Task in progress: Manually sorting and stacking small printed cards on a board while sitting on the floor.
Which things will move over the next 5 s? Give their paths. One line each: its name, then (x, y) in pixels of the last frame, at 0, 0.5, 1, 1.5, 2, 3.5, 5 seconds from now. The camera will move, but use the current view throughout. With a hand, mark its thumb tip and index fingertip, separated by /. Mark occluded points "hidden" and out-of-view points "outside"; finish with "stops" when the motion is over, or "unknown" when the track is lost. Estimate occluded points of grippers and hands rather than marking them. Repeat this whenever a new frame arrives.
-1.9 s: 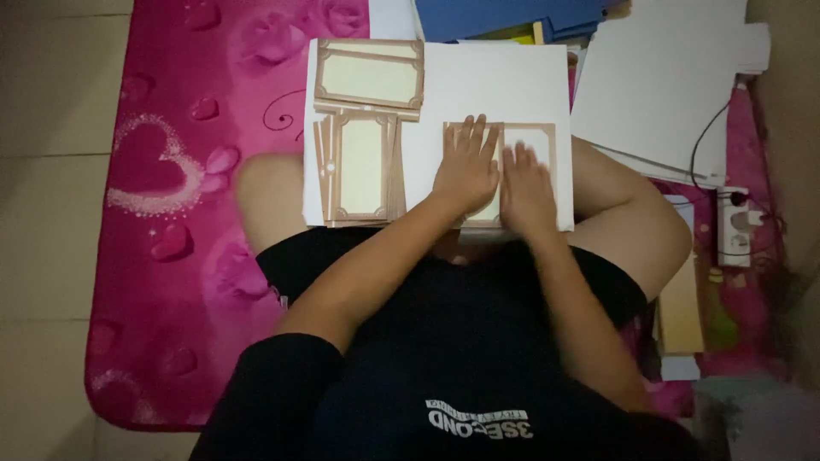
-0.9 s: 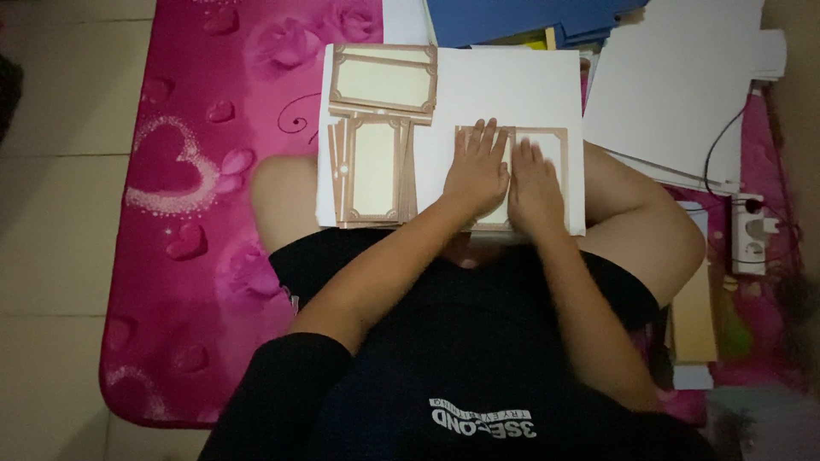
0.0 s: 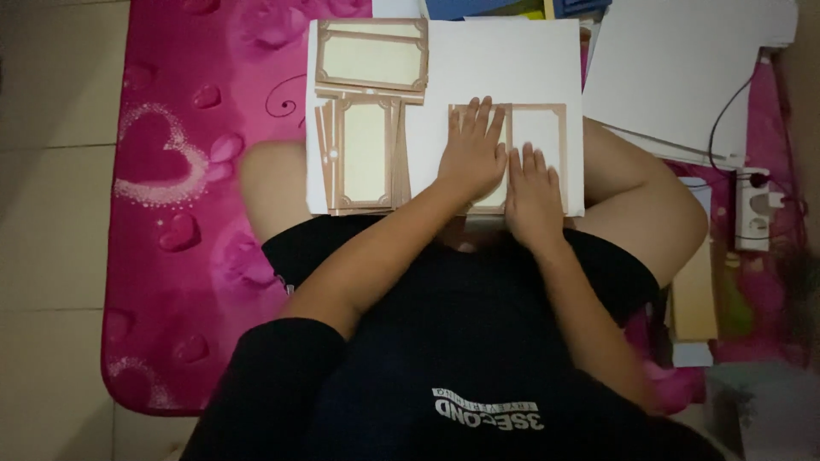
right hand: (515, 185)/(515, 152) (512, 187)/(514, 155) (509, 148)/(512, 113) (508, 150)/(509, 118) (513, 196)/(514, 159) (510, 149)/(514, 117) (509, 134)/(509, 100)

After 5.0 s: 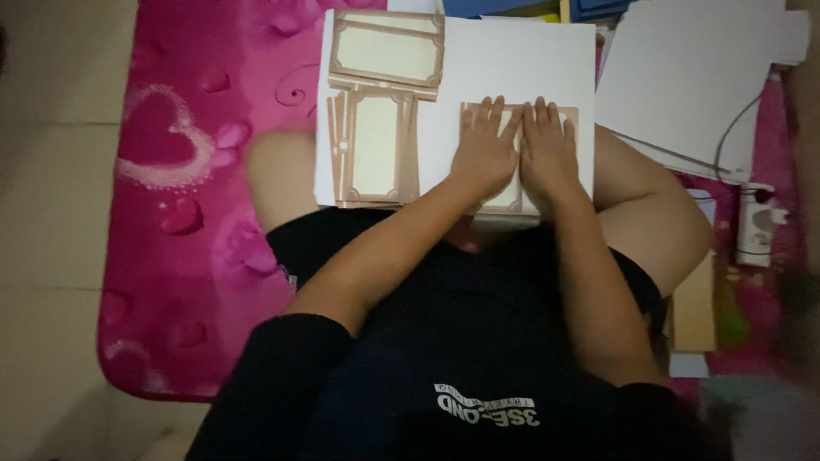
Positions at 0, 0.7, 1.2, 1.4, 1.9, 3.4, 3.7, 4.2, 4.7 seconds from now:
left hand: (511, 148)/(518, 111) (516, 142)/(520, 110) (512, 143)/(515, 109) (517, 141)/(524, 108) (516, 144)/(519, 116) (524, 132)/(528, 101) (510, 159)/(510, 122) (516, 170)/(522, 134) (514, 231)/(527, 183)
right hand: (525, 139)/(527, 106) (526, 144)/(529, 111) (521, 156)/(524, 120) (529, 156)/(533, 122) (523, 146)/(526, 115) (531, 197)/(534, 158) (519, 126)/(524, 95) (524, 159)/(527, 127) (555, 128)/(554, 102)

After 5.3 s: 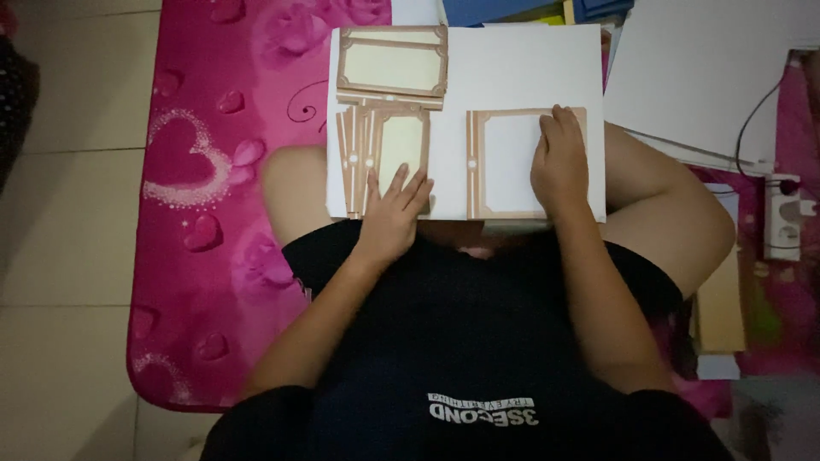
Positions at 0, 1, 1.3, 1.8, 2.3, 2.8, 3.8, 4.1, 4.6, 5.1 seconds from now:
white board: (464, 122) (464, 118) (464, 112) (459, 85) (461, 107) (465, 105) (464, 90) (460, 105) stops
brown-bordered printed card: (396, 160) (374, 157) (372, 145) (355, 121) (363, 128) (360, 130) (357, 119) (355, 128) (361, 130) (364, 140)
brown-bordered printed card: (525, 164) (527, 158) (528, 147) (521, 132) (525, 153) (525, 158) (534, 144) (528, 157) stops
fanned stack of folded cards: (377, 160) (379, 159) (374, 150) (358, 133) (370, 139) (366, 137) (364, 126) (363, 135) (368, 134) (371, 140)
stack of folded cream cards: (392, 67) (388, 59) (387, 45) (371, 19) (384, 38) (385, 31) (378, 26) (381, 35) (389, 40) (393, 42)
left hand: (419, 202)/(435, 179) (359, 146)/(325, 139) (353, 138)/(329, 133) (333, 125)/(319, 124) (343, 132)/(335, 133) (335, 131)/(324, 120) (339, 123)/(325, 124) (341, 130)/(320, 136) (347, 129)/(333, 126) (347, 135)/(325, 119)
right hand: (548, 135)/(542, 118) (575, 152)/(596, 153) (574, 151)/(603, 143) (591, 149)/(603, 137) (588, 165)/(599, 160) (591, 169)/(597, 156) (604, 149)/(608, 138) (588, 159)/(616, 180) (583, 156)/(604, 172) (584, 168)/(603, 170)

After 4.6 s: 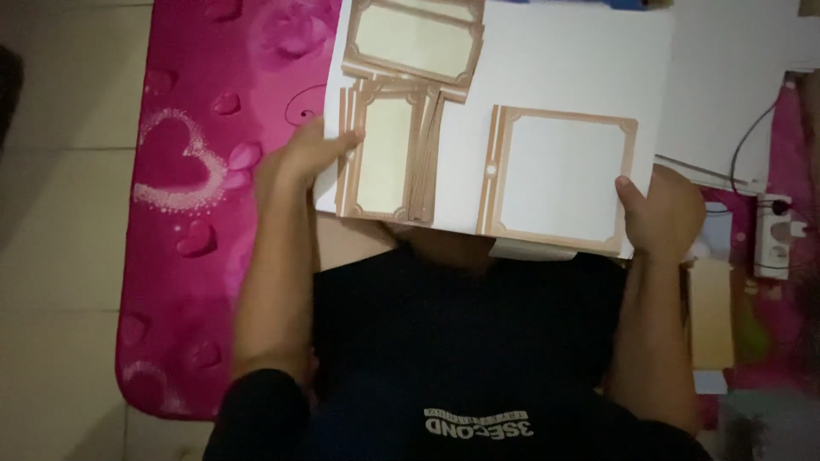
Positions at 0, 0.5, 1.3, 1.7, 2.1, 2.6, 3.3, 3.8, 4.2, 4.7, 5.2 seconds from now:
white board: (491, 115) (489, 114) (481, 127) (482, 120) (478, 121) (466, 128) (476, 126) (474, 139) (469, 136) (463, 130) (465, 127)
brown-bordered printed card: (382, 152) (382, 161) (385, 173) (386, 167) (368, 164) stops
brown-bordered printed card: (557, 178) (555, 180) (547, 179) (549, 169) (545, 172) (531, 192) (548, 181) (543, 182) (543, 182) (543, 182) (545, 170)
fanned stack of folded cards: (387, 151) (390, 157) (393, 168) (394, 162) (378, 160) stops
stack of folded cream cards: (413, 42) (417, 44) (409, 63) (409, 58) (400, 55) stops
left hand: (360, 137)/(344, 130) (359, 142)/(334, 122) (365, 157)/(342, 143) (356, 145)/(331, 131) (431, 139)/(425, 120) (523, 182)/(523, 137) (540, 171)/(532, 133) (464, 159)/(451, 115) (321, 173)/(320, 170) (407, 159)/(402, 128) (539, 173)/(542, 153)
right hand: (617, 178)/(637, 193) (616, 189)/(636, 191) (611, 181)/(614, 173) (602, 165)/(639, 145) (623, 155)/(622, 141) (596, 206)/(609, 173) (631, 180)/(626, 154) (620, 185)/(628, 181) (613, 168)/(620, 147) (630, 175)/(636, 155) (571, 201)/(609, 176)

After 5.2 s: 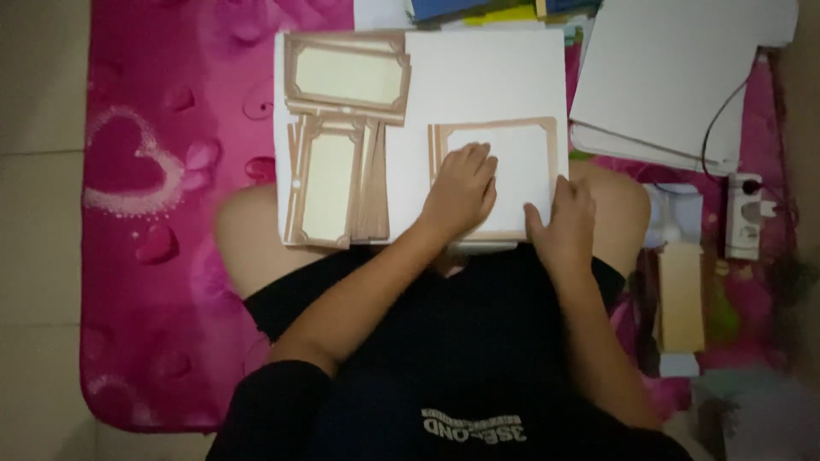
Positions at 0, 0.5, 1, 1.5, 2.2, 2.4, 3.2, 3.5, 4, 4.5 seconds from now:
brown-bordered printed card: (496, 179) (502, 181) (477, 184) (466, 188) stops
left hand: (494, 179)/(495, 160) (507, 183)/(499, 168) (469, 170)/(462, 118) (493, 181)/(498, 145) (487, 172)/(492, 138) (491, 172)/(496, 137) (492, 172)/(496, 135) (493, 173)/(496, 133) (493, 173)/(496, 136) (486, 171)/(492, 135)
right hand: (526, 203)/(560, 177) (488, 233)/(505, 194) (496, 210)/(499, 173) (496, 185)/(496, 152) (498, 164)/(498, 129) (501, 211)/(504, 176) (503, 214)/(504, 178) (503, 161)/(505, 126) (501, 191)/(502, 157) (502, 221)/(502, 184)

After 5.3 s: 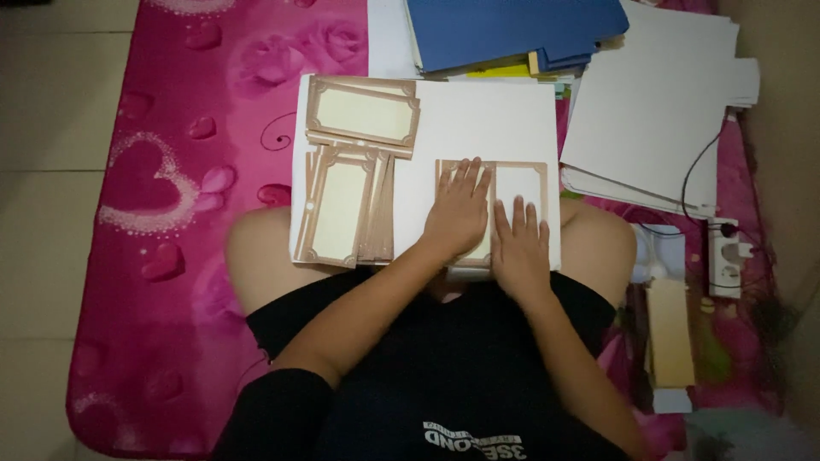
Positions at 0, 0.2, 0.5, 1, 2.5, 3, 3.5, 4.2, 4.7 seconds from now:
right hand: (497, 233)/(498, 203) (493, 193)/(496, 164) (495, 232)/(497, 200) (490, 197)/(496, 167) (497, 237)/(498, 206) (495, 226)/(498, 196) (495, 199)/(497, 170) (500, 191)/(497, 161) (497, 233)/(499, 200)

